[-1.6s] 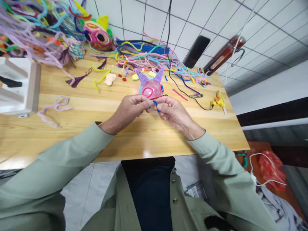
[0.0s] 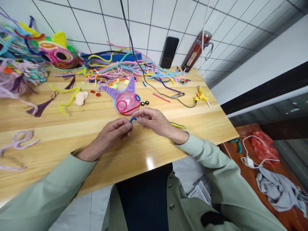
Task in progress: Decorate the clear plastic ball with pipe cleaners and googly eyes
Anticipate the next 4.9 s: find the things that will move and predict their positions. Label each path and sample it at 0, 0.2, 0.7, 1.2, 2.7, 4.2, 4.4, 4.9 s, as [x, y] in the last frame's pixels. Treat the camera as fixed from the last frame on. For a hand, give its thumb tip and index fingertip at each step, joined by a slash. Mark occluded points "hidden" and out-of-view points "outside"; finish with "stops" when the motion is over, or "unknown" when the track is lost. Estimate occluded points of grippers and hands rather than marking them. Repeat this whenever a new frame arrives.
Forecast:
short blue pipe cleaner: [133, 119] [133, 121] [134, 124] [136, 118] [166, 90] stops
left hand: [135, 124]/[129, 132] [136, 125]/[131, 131] [132, 126]/[133, 126] [134, 125]/[133, 122] [136, 126]/[138, 128] [138, 127]/[142, 132] [138, 127]/[142, 132] [135, 125]/[135, 134]
right hand: [134, 121]/[132, 120] [133, 122]/[131, 121] [137, 125]/[134, 121] [144, 116]/[137, 117] [186, 84]/[191, 83] [157, 121]/[154, 121] [155, 121]/[152, 120] [155, 117]/[152, 115]

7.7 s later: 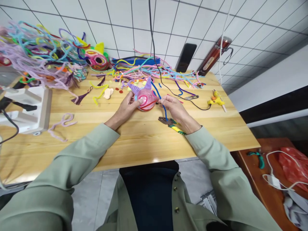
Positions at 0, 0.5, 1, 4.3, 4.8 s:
pink plastic ball with purple ears: [146, 99] [145, 102] [143, 103] [143, 103] [139, 101]
long blue pipe cleaner: [160, 98] [162, 97] [161, 99] [168, 111] [168, 111]
yellow hot glue gun: [217, 100] [217, 100] [217, 100] [221, 90] [199, 85]
left hand: [143, 99]/[142, 94] [142, 103]/[140, 94] [138, 104]/[139, 93] [148, 106]/[143, 96] [144, 102]/[137, 92]
right hand: [157, 101]/[160, 104] [160, 99]/[162, 103] [161, 101]/[162, 105] [216, 90]/[215, 98] [182, 97]/[187, 93]

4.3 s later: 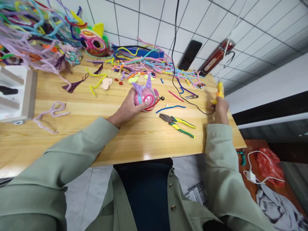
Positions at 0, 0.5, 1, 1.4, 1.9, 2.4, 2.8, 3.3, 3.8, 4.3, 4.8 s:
pink plastic ball with purple ears: [146, 98] [142, 95] stops
yellow hot glue gun: [219, 92] [200, 85] [164, 73] [161, 75] [160, 86] [156, 89] stops
left hand: [152, 101]/[145, 90] [147, 97]/[140, 86] [148, 97]/[139, 86] [148, 98]/[139, 85] [148, 99]/[140, 85] stops
right hand: [216, 92]/[213, 100] [187, 95]/[191, 92] [173, 90]/[173, 95] [170, 93]/[172, 96] [168, 101]/[170, 99] [165, 102]/[164, 101] stops

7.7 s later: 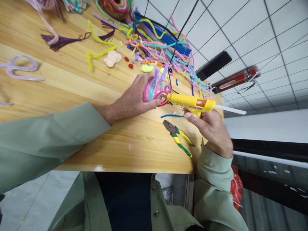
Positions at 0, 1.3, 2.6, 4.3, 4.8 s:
yellow hot glue gun: [192, 104] [192, 103] [192, 103] [226, 111] [215, 120]
left hand: [163, 104]/[159, 79] [163, 104]/[159, 80] [163, 104]/[159, 79] [155, 99]/[153, 80] [157, 100]/[153, 83]
right hand: [182, 116]/[179, 112] [182, 116]/[181, 112] [182, 115]/[182, 112] [225, 109]/[219, 110] [215, 116]/[216, 122]

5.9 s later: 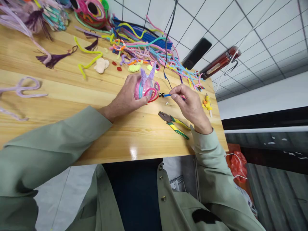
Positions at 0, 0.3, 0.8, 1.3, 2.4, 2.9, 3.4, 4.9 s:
long blue pipe cleaner: [171, 95] [162, 89] [161, 90] [160, 90] [160, 91] [160, 91] [160, 92] [158, 94]
right hand: [169, 94]/[168, 97] [152, 89]/[156, 92] [150, 90]/[154, 94] [151, 91]/[154, 93] [153, 91]/[154, 95] [150, 93]/[153, 95] [150, 93]/[151, 94] [151, 91]/[155, 96]

